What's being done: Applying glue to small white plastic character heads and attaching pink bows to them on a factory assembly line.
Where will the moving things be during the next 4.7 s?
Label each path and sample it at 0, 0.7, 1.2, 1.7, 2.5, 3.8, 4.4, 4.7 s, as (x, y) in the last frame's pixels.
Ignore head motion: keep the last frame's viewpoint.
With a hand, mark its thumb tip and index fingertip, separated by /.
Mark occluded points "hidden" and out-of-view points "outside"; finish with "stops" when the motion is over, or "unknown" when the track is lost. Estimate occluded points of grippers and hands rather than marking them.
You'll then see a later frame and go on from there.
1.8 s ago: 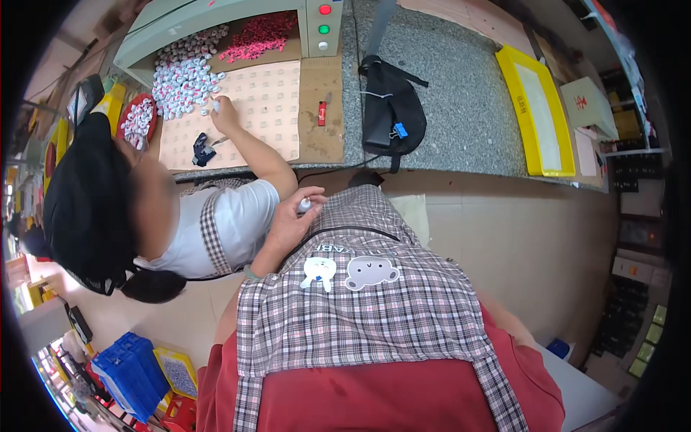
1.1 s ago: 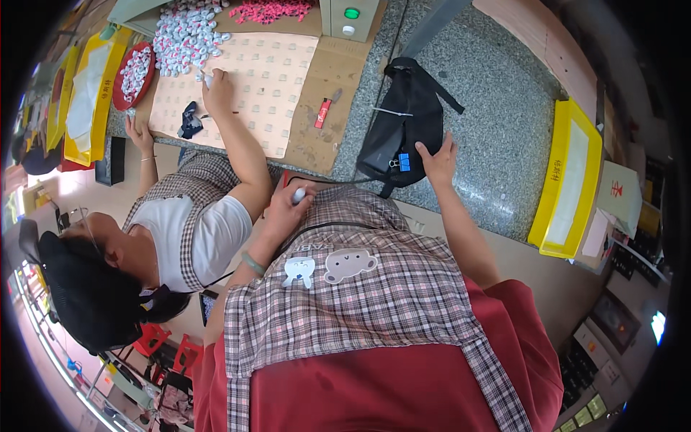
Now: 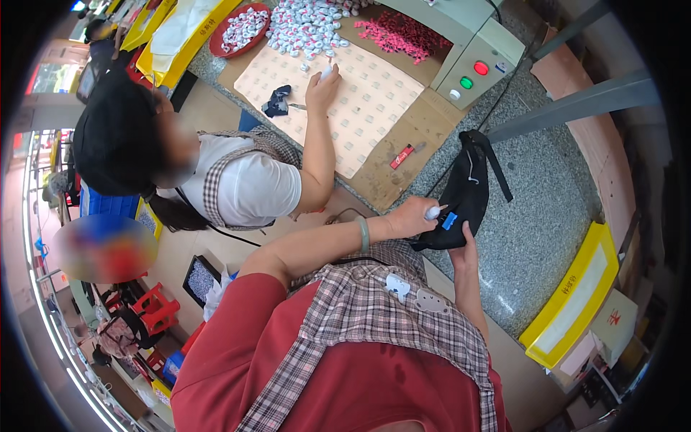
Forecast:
black mesh bag with blue clip: (460, 197) (418, 168) (355, 145) (354, 130) (355, 126) (337, 123) stops
small glue bottle: (433, 213) (369, 192) (308, 154) (318, 139) (320, 162) (485, 198) (493, 177) (492, 180)
left hand: (435, 221)/(433, 214) (382, 202)/(376, 197) (315, 160)/(309, 159) (322, 144)/(318, 138) (330, 164)/(326, 143) (380, 208)/(397, 199) (385, 186)/(396, 174) (386, 189)/(395, 175)
right hand: (466, 223)/(460, 216) (428, 203)/(414, 194) (367, 170)/(360, 162) (357, 157)/(352, 151) (388, 228)/(383, 217) (484, 200)/(489, 192) (493, 180)/(497, 173) (490, 181)/(494, 174)

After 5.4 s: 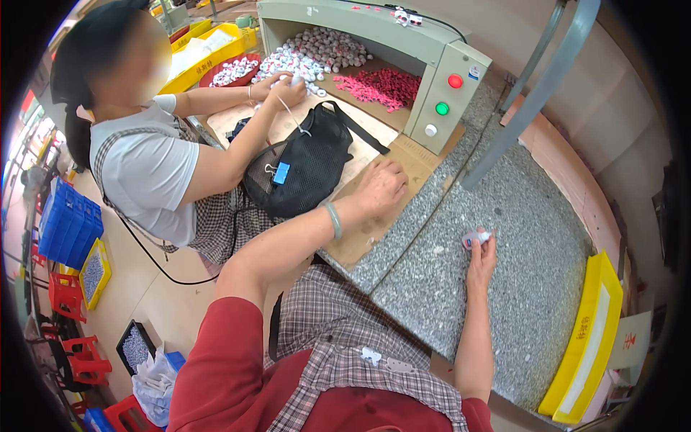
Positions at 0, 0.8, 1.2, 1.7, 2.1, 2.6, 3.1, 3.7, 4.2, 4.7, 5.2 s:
small glue bottle: (476, 238) (475, 241) (475, 242) (475, 241) (475, 241) (473, 239) (472, 246) (473, 247) (472, 242) (474, 239) (500, 257)
handful of pink bows: hidden hidden hidden hidden hidden hidden hidden hidden hidden (400, 115) (465, 270)
white plastic character head: hidden hidden (449, 172) (460, 190) hidden hidden hidden hidden hidden hidden hidden
left hand: (402, 187)/(404, 183) (414, 219)/(420, 213) (384, 208)/(391, 200) (447, 200)/(458, 196) (424, 200)/(435, 196) (385, 108)/(381, 99) (387, 91)/(382, 86) (408, 86)/(402, 73) (371, 73)/(370, 74) (397, 112)/(400, 110) (468, 264)/(472, 261)
right hand: (477, 242)/(481, 232) (476, 243)/(478, 234) (476, 242)/(478, 233) (476, 241)/(477, 232) (476, 242)/(478, 232) (475, 241)/(477, 232) (473, 247)/(475, 240) (473, 247)/(475, 240) (472, 243)/(474, 234) (475, 239)/(477, 231) (505, 255)/(505, 247)

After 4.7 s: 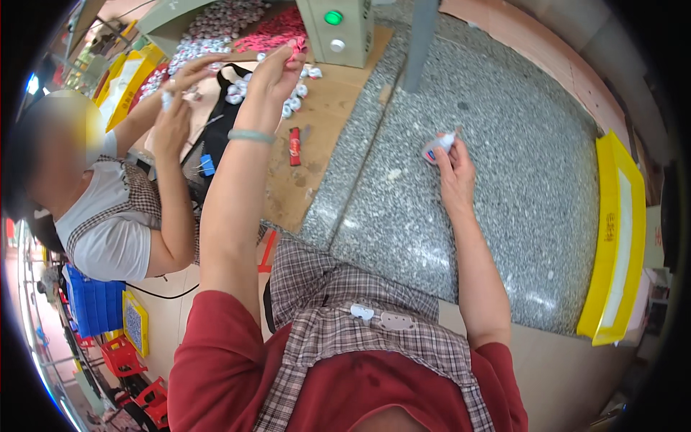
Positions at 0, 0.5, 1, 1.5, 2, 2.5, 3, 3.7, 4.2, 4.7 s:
small glue bottle: (438, 147) (480, 160) (464, 150) (468, 156) (471, 156) (455, 205) (435, 254) (429, 278) (423, 289) (423, 288)
handful of pink bows: (297, 46) (436, 189) (428, 187) stops
white plastic character head: hidden hidden hidden (291, 105) (299, 93) (373, 243) (359, 252) (361, 259) (364, 264) (365, 264)
left hand: (291, 45)/(297, 41) (438, 181)/(443, 175) (409, 180)/(427, 167) (293, 116)/(292, 107) (305, 104)/(300, 94) (361, 246)/(379, 228) (345, 251)/(364, 234) (349, 260)/(365, 244) (356, 268)/(367, 249) (358, 267)/(369, 250)
right hand: (439, 148)/(441, 136) (483, 157)/(483, 146) (471, 152)/(469, 140) (473, 155)/(473, 142) (470, 156)/(474, 139) (457, 208)/(456, 190) (437, 258)/(446, 227) (434, 286)/(454, 243) (425, 300)/(453, 256) (423, 297)/(450, 258)

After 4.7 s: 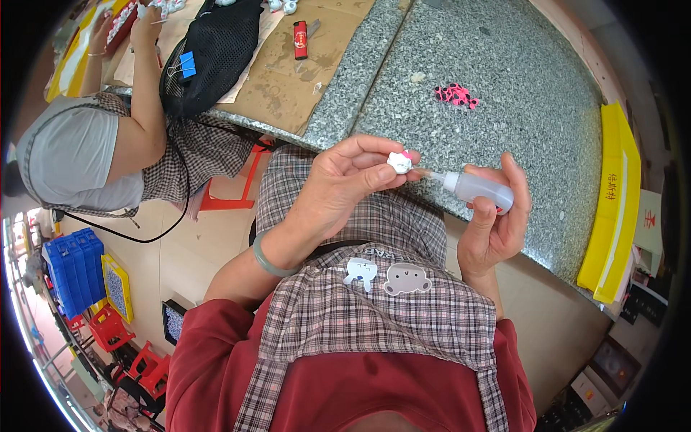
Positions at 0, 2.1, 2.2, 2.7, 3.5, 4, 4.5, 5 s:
small glue bottle: (479, 190) (472, 196) (470, 196) (468, 192) (469, 188) (465, 186) (484, 162) (481, 151)
white plastic character head: (399, 162) (395, 162) (395, 160) (394, 158) (395, 162) (395, 161) (390, 111) (400, 86)
left hand: (392, 165)/(402, 146) (388, 166)/(397, 147) (388, 165)/(397, 147) (388, 162)/(397, 144) (389, 165)/(399, 149) (390, 165)/(399, 148) (391, 116)/(396, 104) (316, 44)/(308, 29)
right hand: (483, 199)/(507, 157) (468, 210)/(499, 169) (464, 210)/(497, 169) (462, 203)/(492, 165) (471, 197)/(491, 158) (467, 192)/(487, 158) (497, 165)/(501, 139) (496, 150)/(495, 131)

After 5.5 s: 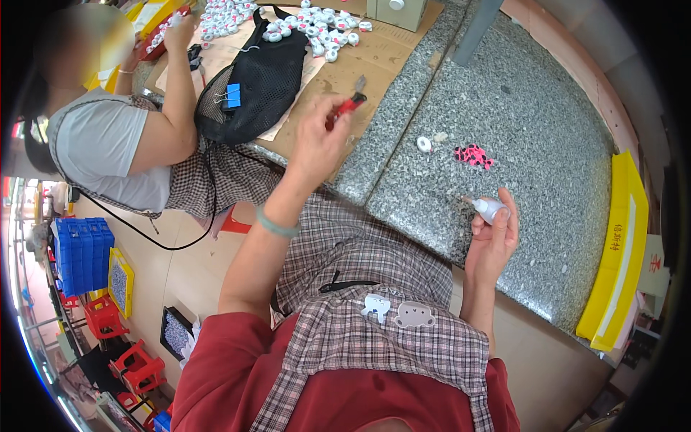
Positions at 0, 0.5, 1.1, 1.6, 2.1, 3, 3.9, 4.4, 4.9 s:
small glue bottle: (488, 210) (459, 211) (448, 215) (438, 216) stops
red lighter: (345, 108) (408, 203) (396, 213) (394, 215) (395, 215) hidden (397, 216) stops
left hand: (344, 120)/(341, 102) (399, 212)/(416, 197) (416, 220)/(398, 227) stops
right hand: (506, 208)/(502, 189) (480, 206)/(463, 189) (469, 208)/(451, 191) (458, 208)/(440, 192) unknown

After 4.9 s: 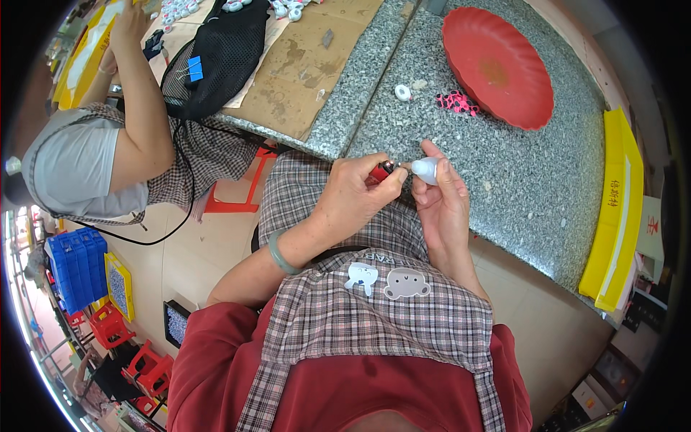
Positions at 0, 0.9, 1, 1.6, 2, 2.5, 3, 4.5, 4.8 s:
small glue bottle: (426, 170) (444, 165) (446, 165) (474, 160) (504, 163) (502, 198) (508, 202) (489, 212) hidden
red lighter: (381, 171) (357, 116) (357, 104) (348, 75) stops
white plastic character head: (403, 93) (403, 93) (403, 93) (404, 93) (407, 99) (430, 170) (428, 176) (416, 174) (416, 173)
left hand: (400, 172)/(379, 188) (356, 123)/(363, 108) (351, 112)/(364, 96) (393, 90)/(401, 74) (401, 104)/(417, 86) (432, 188)/(445, 156) (420, 181)/(436, 158) (408, 181)/(420, 154) (409, 181)/(421, 154)
right hand: (448, 160)/(426, 144) (463, 157)/(441, 143) (465, 157)/(443, 143) (493, 156)/(473, 140) (518, 166)/(503, 146) (523, 199)/(510, 173) (521, 204)/(519, 176) (491, 222)/(511, 187) unknown

